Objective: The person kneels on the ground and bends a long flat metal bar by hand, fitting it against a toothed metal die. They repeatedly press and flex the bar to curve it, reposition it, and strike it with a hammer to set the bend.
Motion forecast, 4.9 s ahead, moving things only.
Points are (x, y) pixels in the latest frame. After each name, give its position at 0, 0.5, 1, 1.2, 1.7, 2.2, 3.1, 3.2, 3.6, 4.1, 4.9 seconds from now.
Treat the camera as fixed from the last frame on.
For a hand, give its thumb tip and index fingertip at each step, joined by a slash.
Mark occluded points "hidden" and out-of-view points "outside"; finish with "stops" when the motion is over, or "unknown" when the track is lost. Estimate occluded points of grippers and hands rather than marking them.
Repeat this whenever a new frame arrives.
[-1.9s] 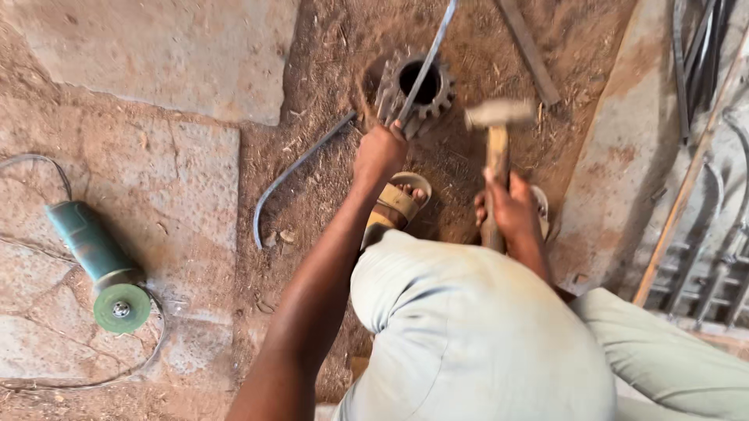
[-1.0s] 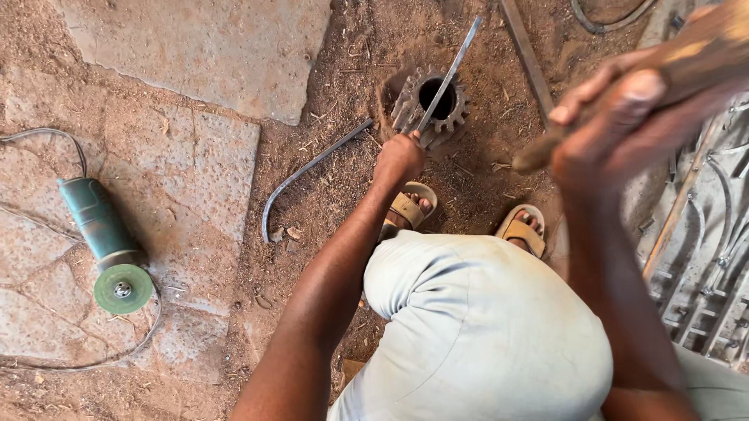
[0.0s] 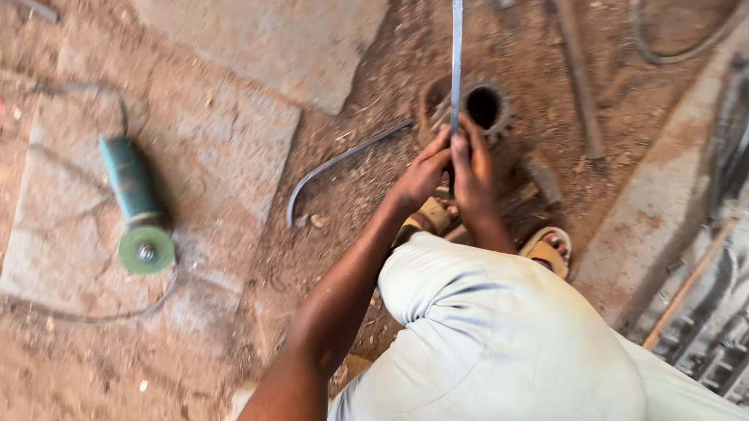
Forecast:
curved flat metal bar: (456, 76) (345, 147) (350, 160) (351, 160) (352, 164) (355, 162) (355, 162) (355, 162) (354, 163) (354, 162) (362, 161)
left hand: (455, 144)/(464, 126) (291, 215)/(253, 195) (301, 218)/(294, 210) (303, 218)/(296, 214) (307, 220)/(299, 215) (314, 203)/(304, 195) (314, 198)/(307, 194) (310, 195)/(305, 194) (311, 195)/(308, 194) (319, 179)/(319, 181) (322, 180)/(319, 184)
right hand: (461, 143)/(458, 126) (375, 138)/(365, 136) (372, 149)/(364, 144) (368, 149)/(366, 147) (372, 147)/(370, 146) (372, 149)/(371, 146) (373, 150)/(376, 150) (372, 148)/(376, 149) (376, 145)/(372, 149) (375, 146)/(369, 150) (433, 125)/(420, 119)

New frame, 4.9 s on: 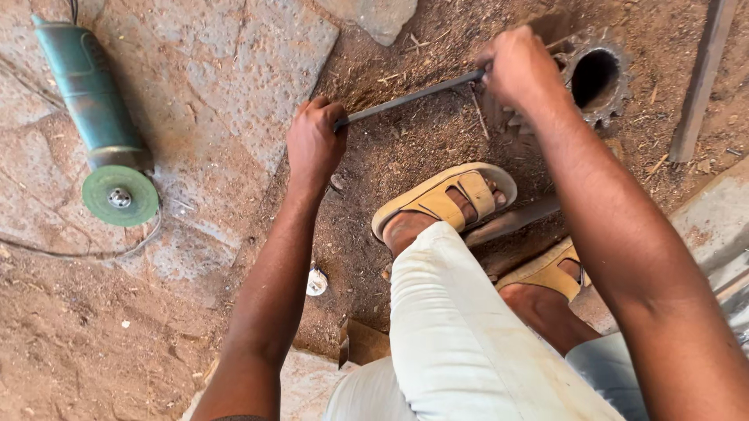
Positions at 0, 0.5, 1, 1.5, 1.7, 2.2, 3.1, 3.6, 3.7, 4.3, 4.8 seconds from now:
curved flat metal bar: (396, 103) (398, 101) (393, 101) (391, 102) (396, 100) (390, 102) (358, 110) (557, 65) (549, 83) (552, 83) (544, 86)
wooden-handled hammer: (532, 213) (532, 213) (532, 213) (532, 213) (532, 213) (532, 213) (532, 213) (532, 213) (532, 213) (642, 229) (724, 146)
left hand: (342, 119)/(339, 124) (345, 119)/(342, 123) (327, 135)/(328, 128) (323, 142)/(324, 136) (324, 137)/(323, 135) (316, 136)/(324, 133) (303, 150)/(302, 134) (483, 131)/(472, 149) (487, 136)/(472, 160) (491, 127)/(470, 153) (497, 118)/(474, 146)
right hand: (493, 73)/(478, 60) (487, 62)/(481, 60) (491, 65)/(485, 57) (497, 69)/(490, 62) (500, 66)/(493, 60) (499, 66)/(494, 60) (364, 107)/(348, 99) (548, 84)/(571, 79) (568, 139)/(592, 133) (578, 204)/(574, 205) (588, 136)/(609, 129)

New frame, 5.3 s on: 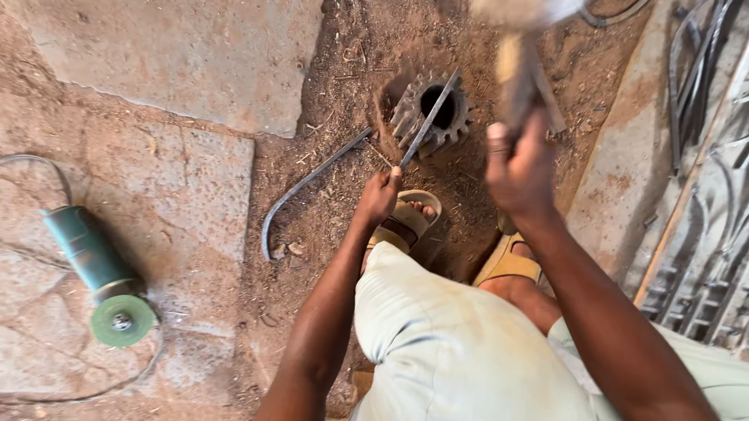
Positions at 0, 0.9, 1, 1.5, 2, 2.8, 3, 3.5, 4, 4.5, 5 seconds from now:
curved flat metal bar: (429, 119) (419, 126) (419, 125) (427, 125) (359, 110) (304, 177) (307, 181) (313, 181) (314, 180) (320, 177) (321, 176)
wooden-handled hammer: (516, 82) (480, 88) (509, 72) (515, 169) (429, 218) stops
left hand: (399, 166)/(393, 188) (386, 173)/(384, 191) (385, 176)/(382, 194) (385, 171)/(377, 179) (357, 211)/(345, 174) (275, 249)/(264, 243) (277, 248)/(268, 244) (275, 220)/(277, 217) (279, 212)/(281, 209) (274, 209)/(283, 209) (282, 207)/(285, 208)
right hand: (491, 121)/(509, 102) (484, 124)/(488, 105) (493, 115)/(501, 90) (522, 161)/(501, 165) (346, 131)/(353, 136) (315, 173)/(314, 168) (318, 175)/(316, 169) (326, 171)/(327, 168) (361, 147)/(351, 145) (376, 130)/(373, 130) (378, 130)/(376, 127)

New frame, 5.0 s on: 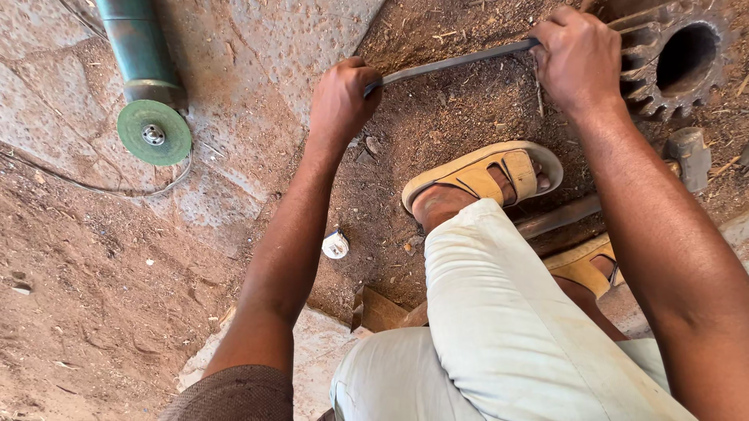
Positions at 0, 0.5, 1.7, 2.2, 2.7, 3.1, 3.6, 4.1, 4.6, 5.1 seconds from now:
curved flat metal bar: (439, 66) (431, 67) (432, 67) (432, 67) (432, 67) (430, 67) (432, 67) (428, 67) (368, 25) (573, 63)
left hand: (375, 80)/(378, 83) (348, 93)/(357, 94) (348, 114)/(353, 110) (354, 121)/(353, 110) (352, 121)/(353, 112) (344, 119)/(350, 111) (318, 120)/(330, 110) (301, 165)/(269, 146) (376, 145)/(363, 124) (495, 107)/(479, 103)
right hand: (539, 42)/(540, 36) (557, 25)/(544, 36) (572, 28)/(558, 30) (567, 31)/(556, 32) (564, 28)/(555, 34) (562, 35)/(553, 33) (566, 31)/(556, 32) (417, 97)/(406, 73) (368, 55)/(341, 41) (661, 23)/outside

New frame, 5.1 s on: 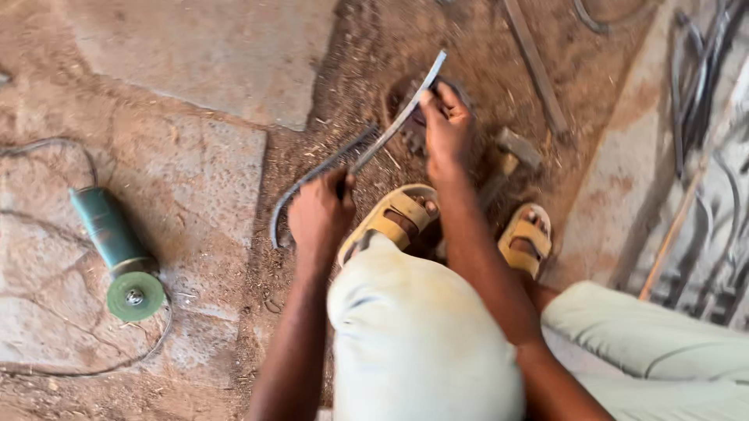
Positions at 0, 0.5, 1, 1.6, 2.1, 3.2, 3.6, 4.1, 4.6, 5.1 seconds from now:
curved flat metal bar: (389, 132) (404, 117) (399, 116) (403, 115) (404, 114) (358, 69) (321, 156) (318, 169) (324, 171) (324, 171)
wooden-handled hammer: (494, 184) (486, 190) (495, 166) (483, 105) (469, 114) (438, 194) stops
left hand: (351, 177)/(345, 179) (364, 132)/(363, 138) (373, 123)/(375, 128) (382, 118)/(380, 122) (384, 113)/(381, 118) (344, 165)/(339, 139) (272, 235)/(247, 231) (286, 238)/(277, 235) (288, 243)/(281, 243) (294, 223)/(278, 218)
right hand: (425, 92)/(429, 77) (470, 186)/(467, 196) (477, 201)/(482, 192) (475, 145)/(487, 146) (466, 134)/(492, 117) (362, 94)/(356, 87) (342, 151)/(334, 146) (336, 161)/(328, 157) (340, 162)/(338, 159) (335, 161)/(334, 161)

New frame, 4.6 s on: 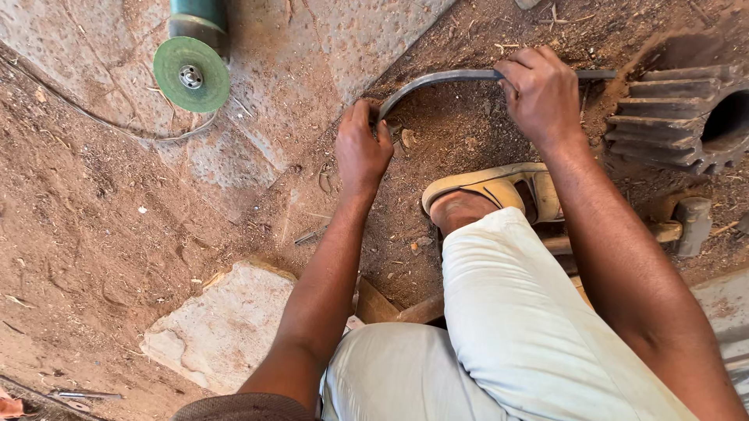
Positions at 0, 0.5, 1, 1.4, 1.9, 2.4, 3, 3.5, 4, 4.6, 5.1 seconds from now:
curved flat metal bar: (480, 74) (485, 76) (488, 78) (486, 76) (478, 75) (476, 76) (479, 75) (478, 76) (477, 77) (518, 75) (705, 126)
left hand: (380, 121)/(374, 116) (406, 107)/(394, 89) (402, 103)/(398, 92) (401, 103)/(395, 93) (371, 121)/(378, 94) (390, 128)/(377, 113) (385, 123)/(382, 121) (384, 125)/(382, 124) (385, 125)/(382, 126) (426, 112)/(420, 96) (640, 167)/(615, 166)
right hand: (502, 74)/(502, 70) (504, 72)/(502, 71) (603, 83)/(604, 71) (602, 74)/(597, 72) (610, 80)/(603, 72) (617, 68)/(607, 70) (612, 66)/(607, 67) (607, 67)/(606, 69) (596, 74)/(598, 63) (504, 86)/(496, 74) (718, 173)/outside

